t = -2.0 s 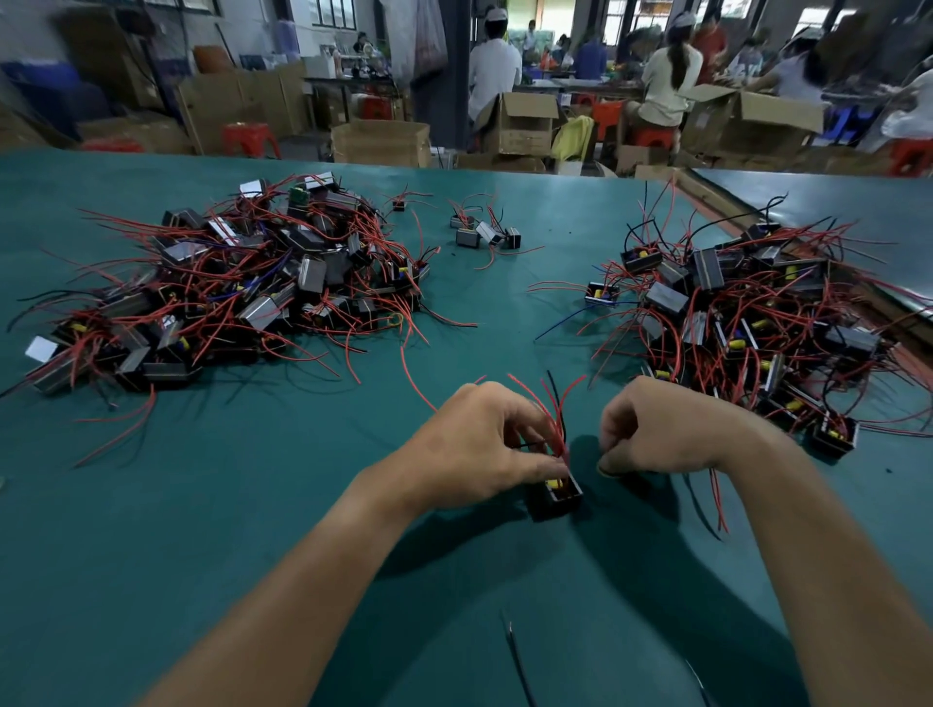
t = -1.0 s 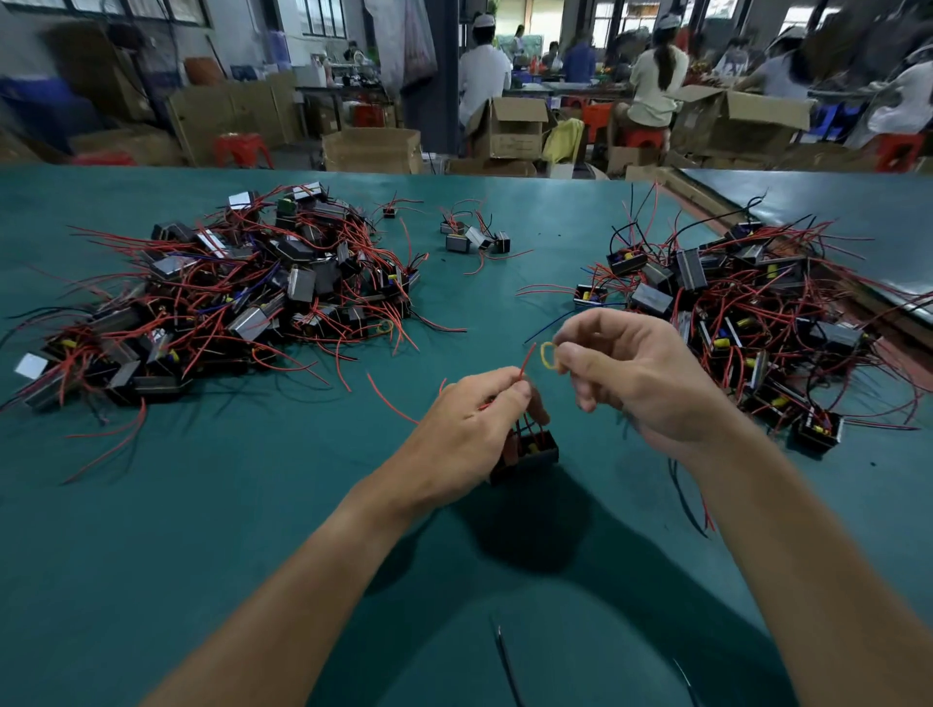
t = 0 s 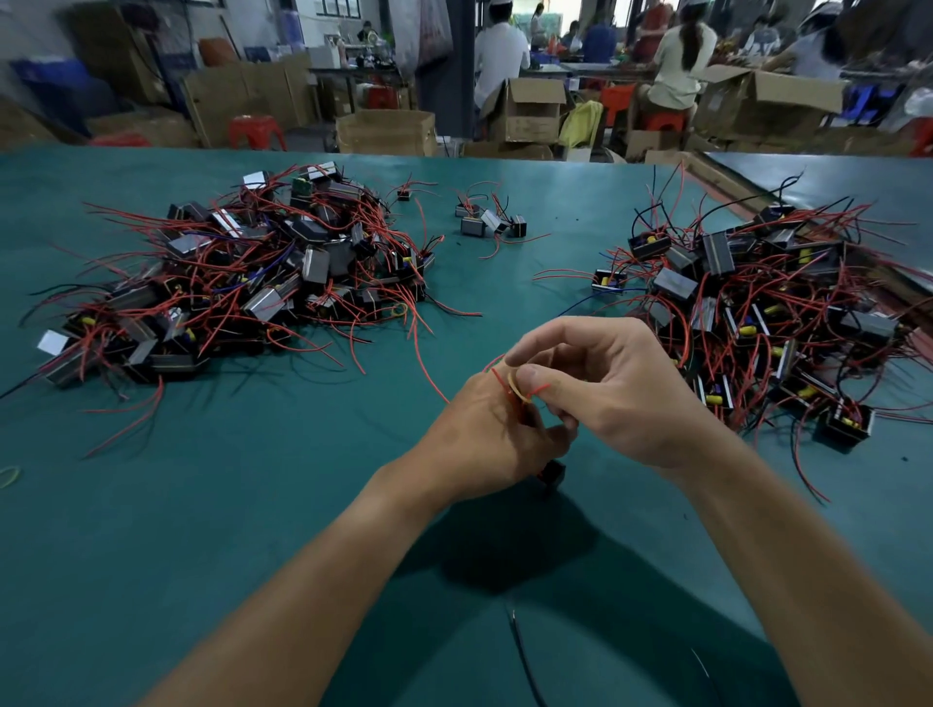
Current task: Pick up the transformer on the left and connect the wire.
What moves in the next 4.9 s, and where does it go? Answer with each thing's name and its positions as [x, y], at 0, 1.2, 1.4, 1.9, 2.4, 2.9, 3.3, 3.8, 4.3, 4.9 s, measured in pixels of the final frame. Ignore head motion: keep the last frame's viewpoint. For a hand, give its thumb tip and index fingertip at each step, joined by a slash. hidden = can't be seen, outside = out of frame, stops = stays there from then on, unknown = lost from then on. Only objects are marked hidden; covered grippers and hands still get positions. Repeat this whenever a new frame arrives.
larger black transformer with red and black wires: [551, 474] [541, 502] [538, 506] [536, 506] [548, 484] [526, 477] [534, 481] [524, 478] stops
small yellow rubber band: [519, 385] [535, 376] [545, 381] [554, 391] [570, 367] [609, 308] [563, 345] [567, 377] [558, 371] [571, 352]
left hand: [566, 420]/[565, 405] [563, 426]/[579, 416] [561, 427]/[578, 421] [587, 428]/[574, 423] [569, 398]/[568, 400] [550, 382]/[551, 373] [571, 370]/[574, 371] [548, 371]/[559, 375] [553, 382]/[566, 382] [572, 384]/[564, 378]
right hand: [514, 373]/[510, 368] [522, 358]/[538, 345] [532, 355]/[539, 341] [539, 359]/[536, 348] [558, 345]/[560, 327] [609, 294]/[606, 277] [564, 351]/[573, 337] [577, 388]/[573, 390] [571, 385]/[547, 383] [565, 370]/[544, 344]

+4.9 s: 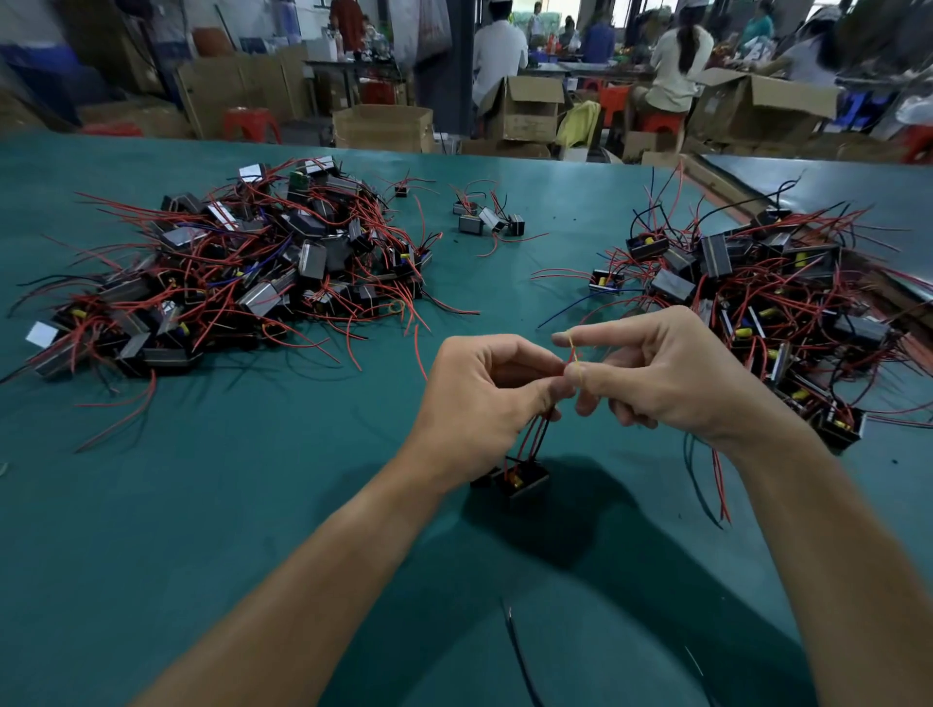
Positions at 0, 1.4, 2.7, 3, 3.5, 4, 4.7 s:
larger black transformer with red and black wires: [522, 483] [521, 482] [577, 448] [575, 444] [586, 443] [597, 481] [595, 480]
smaller black transformer with red and black wires: [484, 480] [484, 480] [484, 480] [484, 480] [484, 480] [495, 422] [496, 444]
small yellow rubber band: [573, 351] [568, 383] hidden hidden hidden hidden hidden
left hand: [572, 383]/[564, 376] [573, 408]/[533, 380] [547, 456]/[555, 460] [545, 418]/[544, 429] [498, 513]/[537, 483] [513, 375]/[511, 397] [507, 372]/[501, 369]
right hand: [567, 369]/[546, 343] [561, 403]/[553, 380] [599, 330]/[603, 346] [603, 335]/[615, 345] [580, 352]/[576, 356] [567, 365]/[556, 374] [567, 368]/[565, 384]

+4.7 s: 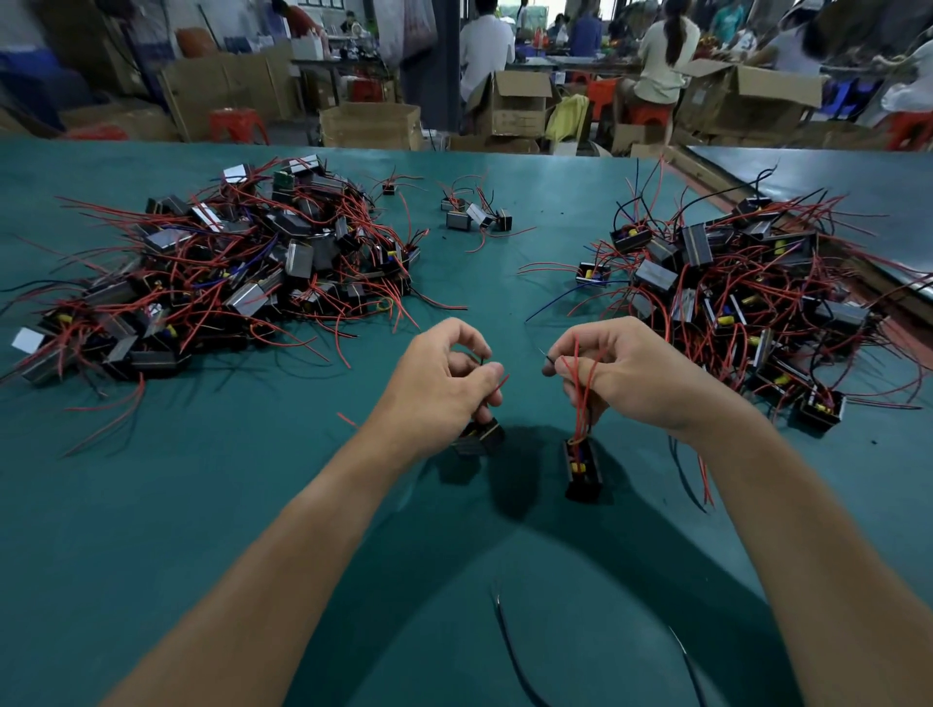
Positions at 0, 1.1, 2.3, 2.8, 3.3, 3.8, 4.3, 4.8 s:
larger black transformer with red and black wires: [582, 469] [603, 482] [608, 481] [606, 479] [602, 482] stops
smaller black transformer with red and black wires: [480, 436] [489, 446] [483, 453] [483, 464] [486, 452] [482, 458] [489, 461] [496, 461]
left hand: [493, 365]/[487, 362] [531, 381]/[528, 384] [531, 400]/[529, 412] [533, 404]/[530, 416] [533, 384]/[534, 394] [542, 419]/[526, 419] [542, 428]/[542, 430] [543, 420]/[542, 416]
right hand: [552, 360]/[550, 376] [525, 401]/[538, 394] [535, 393]/[540, 402] [528, 394]/[532, 396] [529, 373]/[535, 389] [533, 394]/[511, 390] [531, 394]/[539, 404] [546, 381]/[552, 392]

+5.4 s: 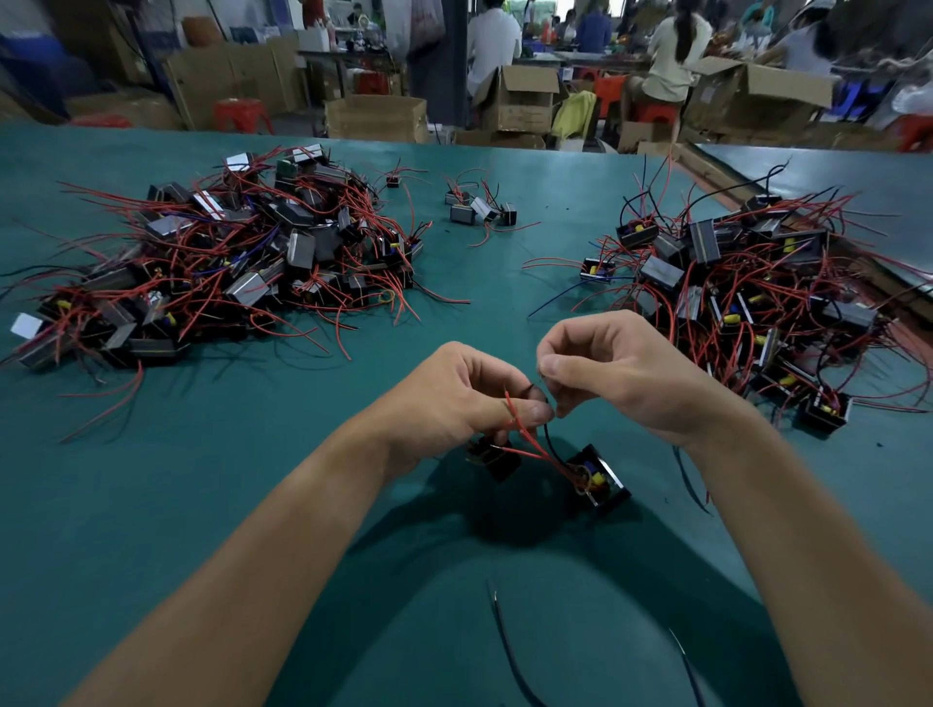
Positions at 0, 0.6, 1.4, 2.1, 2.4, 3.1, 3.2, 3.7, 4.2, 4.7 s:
larger black transformer with red and black wires: [598, 480] [594, 479] [608, 482] [608, 484] [596, 488] [589, 489] [596, 495] [598, 487] [597, 490] [575, 472]
smaller black transformer with red and black wires: [494, 458] [491, 453] [483, 439] [485, 443] [485, 445] [474, 457] [468, 453] [484, 445] [472, 439] [461, 434]
left hand: [548, 416]/[543, 423] [536, 407]/[541, 410] [521, 387]/[520, 400] [537, 390]/[540, 405] [534, 402]/[533, 410] [526, 411]/[525, 416] [528, 410]/[528, 420] [530, 392]/[532, 400] [527, 394]/[532, 405] [499, 356]/[499, 373]
right hand: [538, 363]/[542, 380] [542, 387]/[540, 387] [524, 369]/[536, 382] [542, 393]/[552, 404] [540, 399]/[539, 387] [526, 390]/[531, 400] [528, 398]/[540, 411] [534, 374]/[527, 372] [539, 395]/[557, 412] [514, 413]/[509, 435]

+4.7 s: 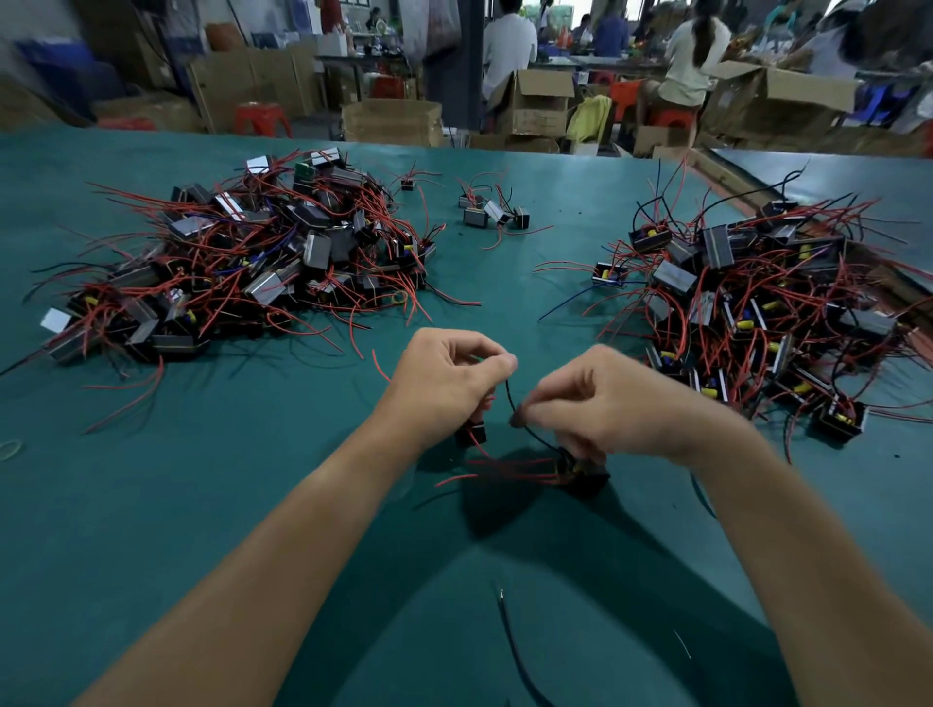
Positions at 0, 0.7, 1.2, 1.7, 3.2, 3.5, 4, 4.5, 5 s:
larger black transformer with red and black wires: [583, 474] [578, 477] [584, 451] [586, 453] [601, 459] [599, 460] [597, 460] [594, 493] [589, 488]
smaller black transformer with red and black wires: [471, 433] [467, 422] [480, 418] [490, 423] [488, 438] [488, 435] [476, 433] [475, 445] hidden
left hand: [510, 358]/[510, 374] [495, 337]/[487, 343] [507, 378]/[517, 366] [506, 377]/[524, 385] [521, 382]/[526, 405] [522, 375]/[529, 389] [518, 378]/[529, 391] [526, 395]/[529, 409] [528, 380]/[523, 400]
right hand: [523, 414]/[518, 435] [502, 434]/[515, 446] [528, 355]/[533, 378] [518, 360]/[520, 355] [527, 369]/[524, 374] [527, 364]/[521, 368] [538, 382]/[520, 367] [530, 388]/[534, 388] [533, 364]/[543, 371]

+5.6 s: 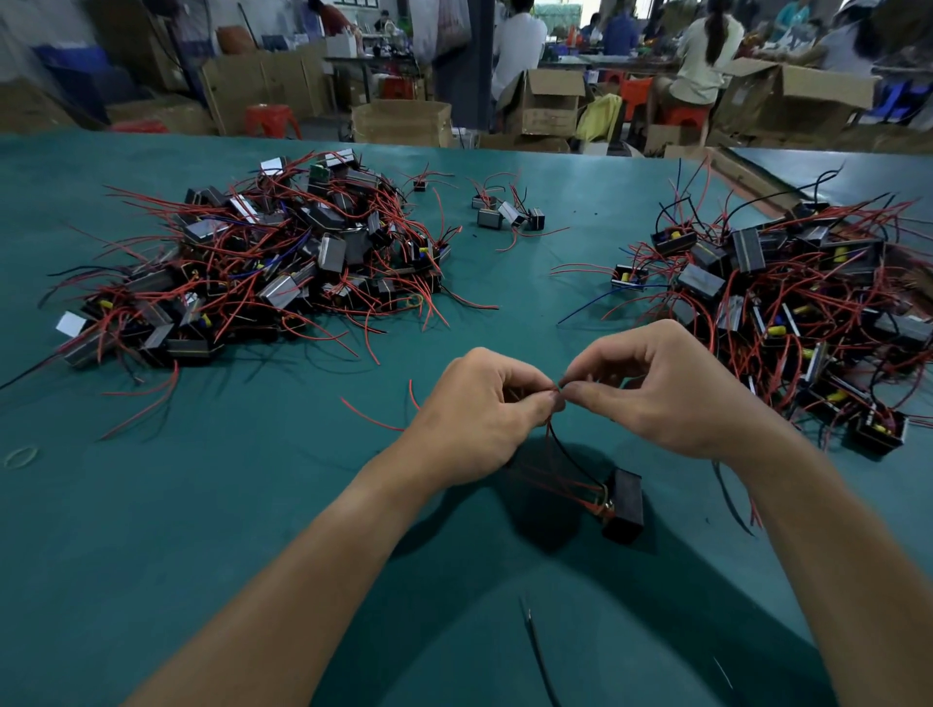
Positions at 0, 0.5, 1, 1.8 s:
left hand: [555, 393]/[555, 423] [559, 395]/[558, 405] [546, 389]/[555, 401] [555, 392]/[555, 410]
right hand: [563, 388]/[562, 390] [563, 388]/[580, 414] [565, 389]/[565, 379] [555, 378]/[563, 391]

